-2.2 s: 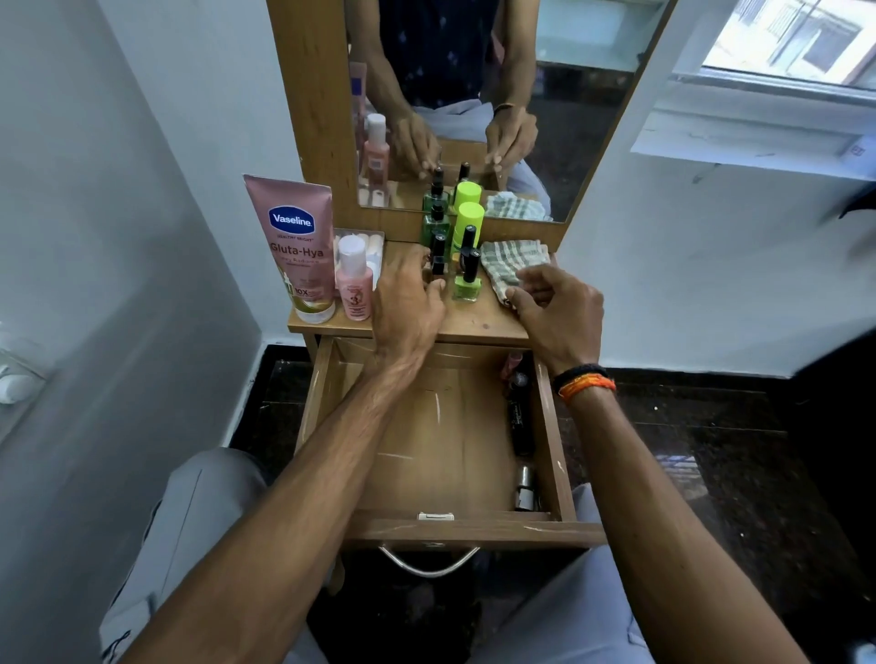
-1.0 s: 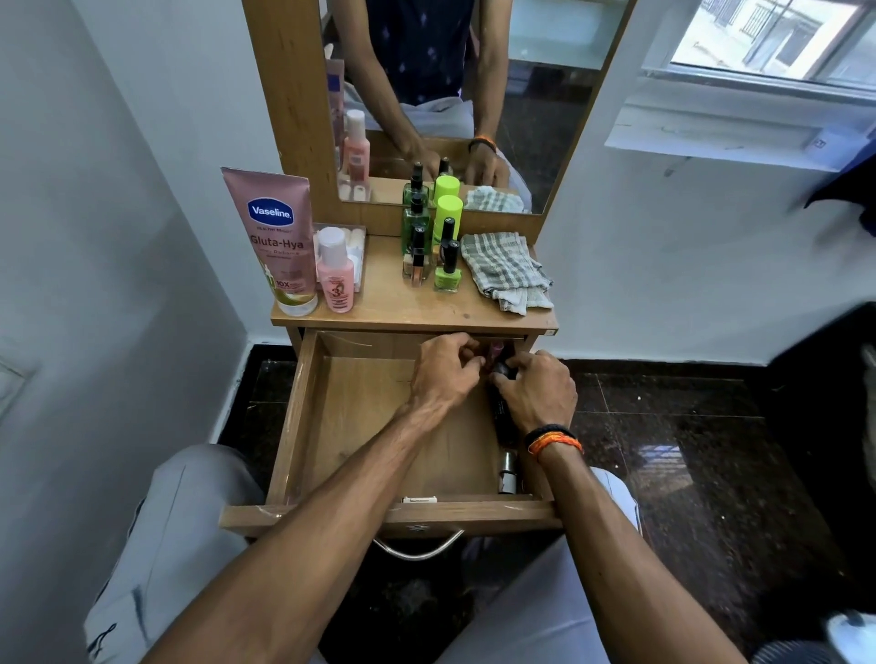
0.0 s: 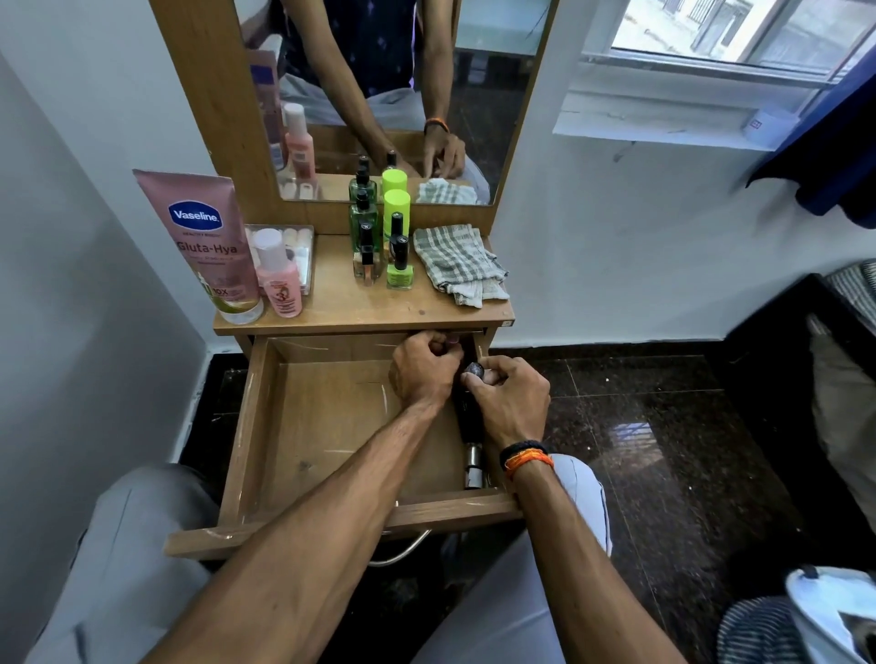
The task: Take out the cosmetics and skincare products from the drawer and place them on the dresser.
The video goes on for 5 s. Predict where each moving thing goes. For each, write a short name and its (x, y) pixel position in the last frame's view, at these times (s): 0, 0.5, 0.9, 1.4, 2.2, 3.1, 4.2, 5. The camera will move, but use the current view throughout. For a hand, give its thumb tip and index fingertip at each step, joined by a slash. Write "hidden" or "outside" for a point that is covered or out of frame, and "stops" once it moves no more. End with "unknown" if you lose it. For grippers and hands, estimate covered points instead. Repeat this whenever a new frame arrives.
pink lip balm tube: (440, 348) (422, 354) (380, 299) (366, 265) stops
small clear bottle with dark cap: (472, 372) (466, 368) (430, 312) (401, 281) stops
black lipstick tube: (471, 418) (471, 418) (471, 418) (471, 418) (471, 418) (471, 418) (471, 418) (431, 418)
left hand: (460, 341)/(454, 342) (433, 359)/(427, 356) (392, 304)/(384, 295) (375, 269)/(366, 263) (373, 276)/(363, 264) (376, 284)/(363, 271) (451, 396)/(433, 395) (420, 407)/(430, 393)
right hand: (467, 373)/(481, 362) (462, 364)/(476, 354) (425, 305)/(438, 291) (396, 273)/(409, 255) (394, 286)/(407, 256) (395, 294)/(410, 264) (491, 402)/(491, 401) (487, 415)/(484, 417)

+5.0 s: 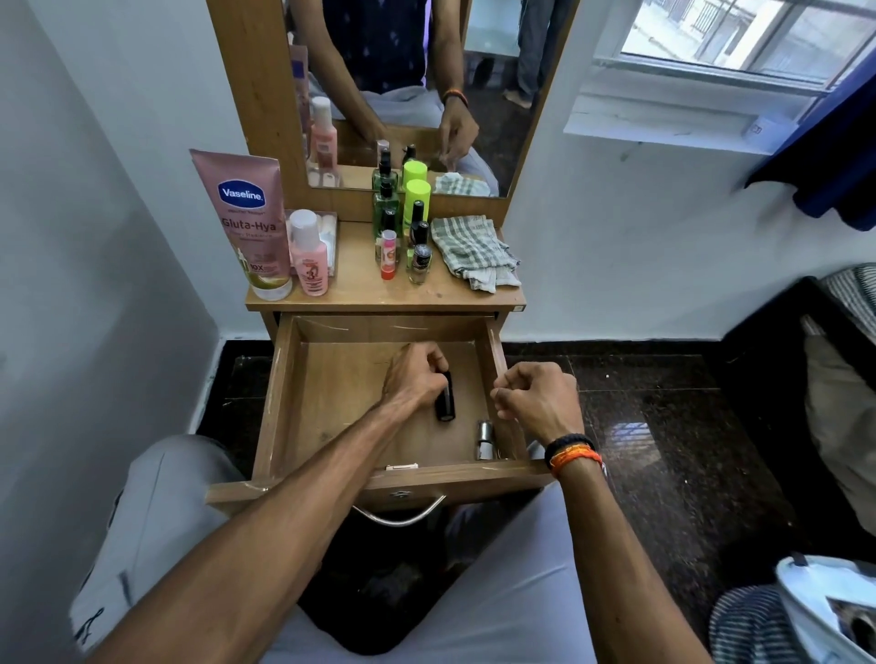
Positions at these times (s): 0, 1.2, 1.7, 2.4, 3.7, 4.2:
black lipstick tube: (445, 396) (401, 391) (400, 366) (387, 312) (389, 269) (388, 267)
nail polish bottle with silver cap: (485, 441) (451, 422) (456, 391) (456, 329) (423, 272) (424, 271)
left hand: (435, 385)/(444, 373) (393, 400)/(418, 390) (410, 380)/(418, 362) (399, 315)/(388, 293) (406, 286)/(385, 255) (406, 288)/(382, 262)
right hand: (499, 392)/(497, 392) (449, 415)/(454, 418) (450, 381)/(455, 375) (438, 341)/(464, 320) (412, 288)/(434, 271) (413, 290)/(433, 274)

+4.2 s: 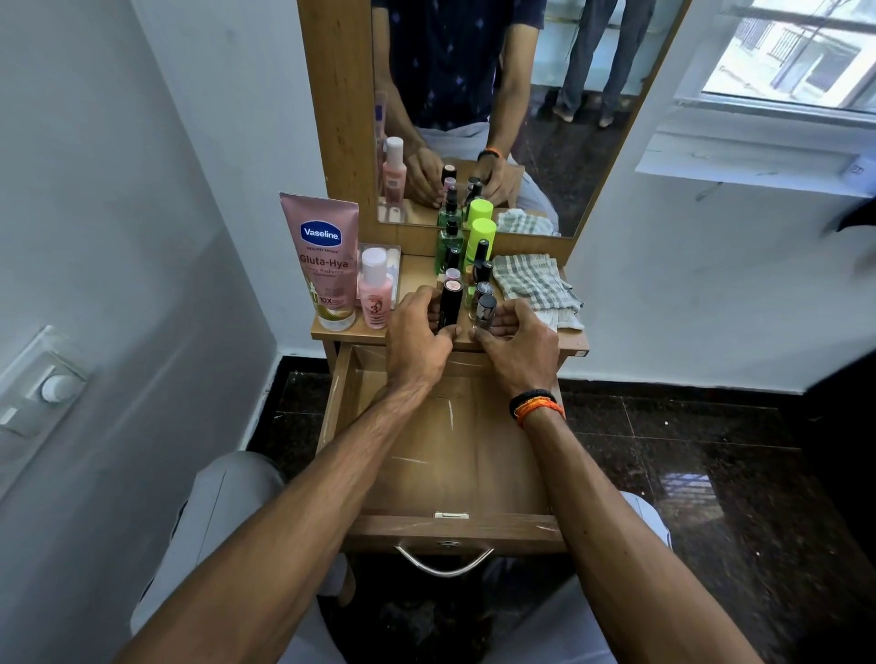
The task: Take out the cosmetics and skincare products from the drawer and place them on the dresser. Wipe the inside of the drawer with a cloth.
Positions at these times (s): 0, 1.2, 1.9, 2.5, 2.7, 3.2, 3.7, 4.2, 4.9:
green and white checked cloth: (537, 285) (527, 281) (564, 284) (462, 434) (461, 449) (387, 479) (395, 432) (495, 489) (473, 461)
left hand: (465, 327)/(443, 299) (448, 363)/(439, 350) (377, 419)/(371, 392) (338, 434)/(326, 398) (328, 436)/(319, 401) (319, 460)/(320, 407) (321, 465)/(322, 413) (316, 469)/(317, 415) (322, 458)/(326, 420)
right hand: (472, 329)/(493, 314) (519, 313)/(538, 287) (568, 298)/(580, 291) (450, 447)/(469, 419) (453, 451)/(449, 408) (392, 487)/(371, 464) (397, 441)/(376, 421) (492, 487)/(474, 464) (458, 449)/(470, 425)

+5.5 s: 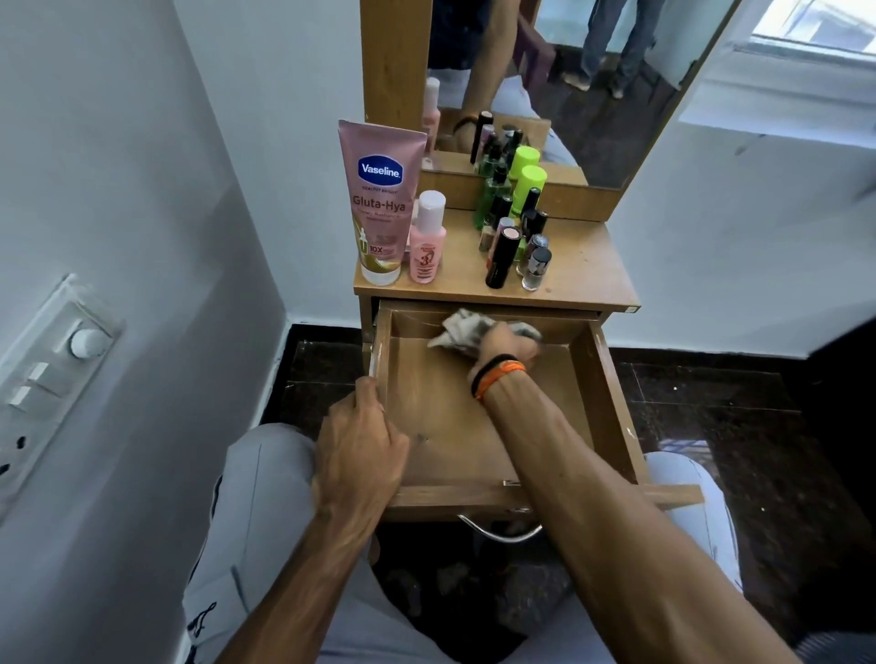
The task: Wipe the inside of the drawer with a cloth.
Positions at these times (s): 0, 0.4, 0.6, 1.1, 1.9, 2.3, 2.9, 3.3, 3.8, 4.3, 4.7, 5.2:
green and white checked cloth: (476, 333) (509, 335) (511, 334) (402, 324) (407, 365) (418, 350) (449, 326) (462, 331) (401, 352) (406, 365) (400, 432) (386, 367)
left hand: (376, 411)/(382, 391) (377, 413)/(380, 389) (374, 411)/(372, 382) (372, 412)/(366, 382) (371, 408)/(361, 376) (366, 406)/(357, 375) (367, 405)/(357, 376) (367, 406)/(357, 374) (325, 368)/(349, 363) (319, 370)/(350, 366) (312, 368)/(346, 365) (305, 365)/(338, 354)
right hand: (490, 328)/(502, 326) (525, 327)/(536, 333) (530, 327)/(544, 333) (419, 309)/(406, 313) (410, 359)/(392, 346) (437, 344)/(417, 340) (471, 331)/(454, 312) (485, 334)/(476, 326) (396, 359)/(385, 349) (408, 351)/(397, 333) (387, 435)/(392, 429) (380, 368)/(373, 341)

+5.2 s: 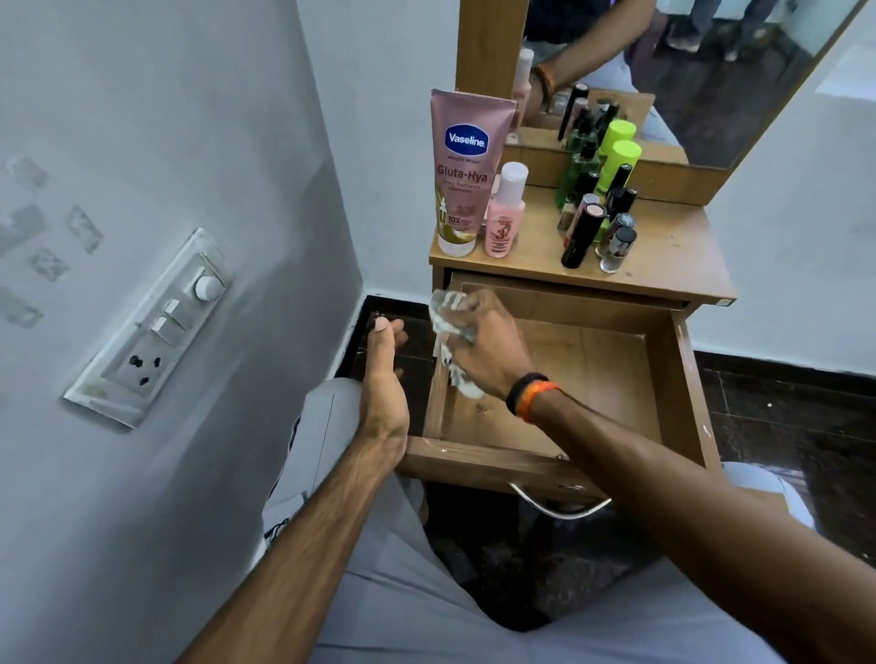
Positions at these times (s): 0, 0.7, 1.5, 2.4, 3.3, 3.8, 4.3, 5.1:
green and white checked cloth: (453, 335) (444, 360) (480, 453) (667, 474) (712, 424) (680, 326) (635, 348) (683, 379)
left hand: (381, 322)/(410, 317) (347, 323)/(395, 320) (391, 332)/(426, 323) (474, 335)/(486, 337) (502, 353)/(496, 348) (504, 357)/(494, 347) (514, 362)/(499, 351) (510, 364)/(500, 353)
right hand: (447, 335)/(443, 310) (448, 378)/(423, 353) (520, 479)/(474, 459) (701, 511)/(650, 493) (697, 460)/(687, 441) (666, 358)/(654, 336) (650, 388)/(626, 364) (658, 456)/(644, 443)

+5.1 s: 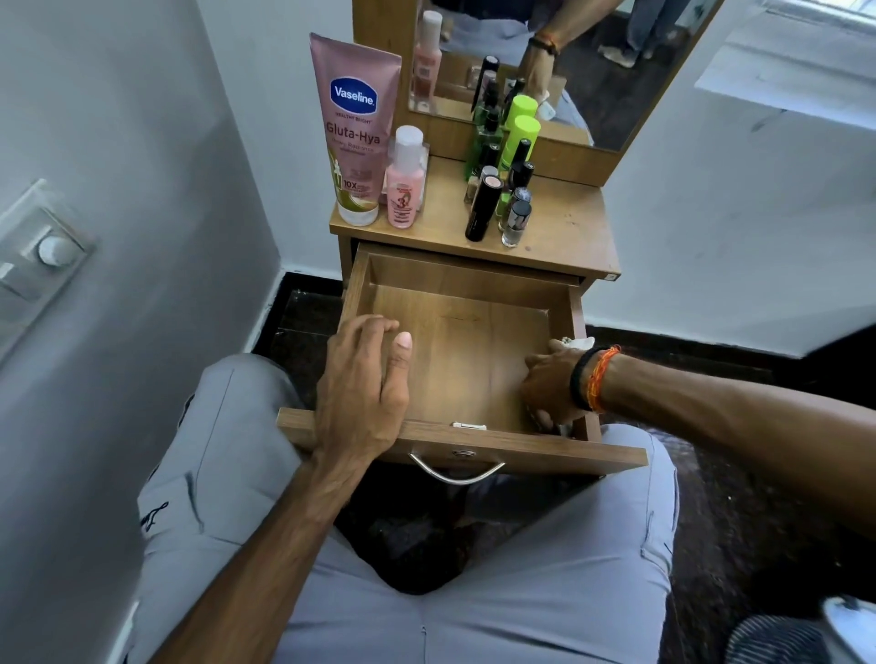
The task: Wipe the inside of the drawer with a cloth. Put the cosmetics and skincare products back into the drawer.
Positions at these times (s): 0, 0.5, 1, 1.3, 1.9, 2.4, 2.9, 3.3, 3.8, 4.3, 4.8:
black lipstick tube: (483, 209) (483, 209) (483, 209) (483, 209) (487, 202) (486, 195) (512, 278) (524, 308) (532, 306) stops
nail polish bottle with silver cap: (516, 223) (516, 223) (516, 223) (516, 223) (516, 220) (523, 212) (560, 310) (551, 314) (554, 312) (555, 315) (551, 322)
green and white checked cloth: (572, 348) (602, 410) (638, 184) (564, 193) (587, 198) stops
left hand: (402, 335)/(399, 325) (402, 333)/(399, 325) (413, 338)/(408, 333) (418, 341)/(410, 333) (500, 204)/(497, 162) (503, 191)/(477, 160) (527, 285)/(515, 265) (531, 321)/(527, 303) (535, 314)/(533, 296) (536, 322)/(535, 301) (521, 293)/(514, 278)
right hand: (551, 420)/(541, 410) (594, 407)/(589, 402) (650, 184)/(638, 158) (547, 199)/(549, 197) (505, 204)/(530, 193) (516, 216)/(535, 204) (556, 302)/(560, 278) (547, 310)/(551, 292) (554, 312)/(555, 296) (551, 314)/(556, 298) (560, 282)/(572, 266)

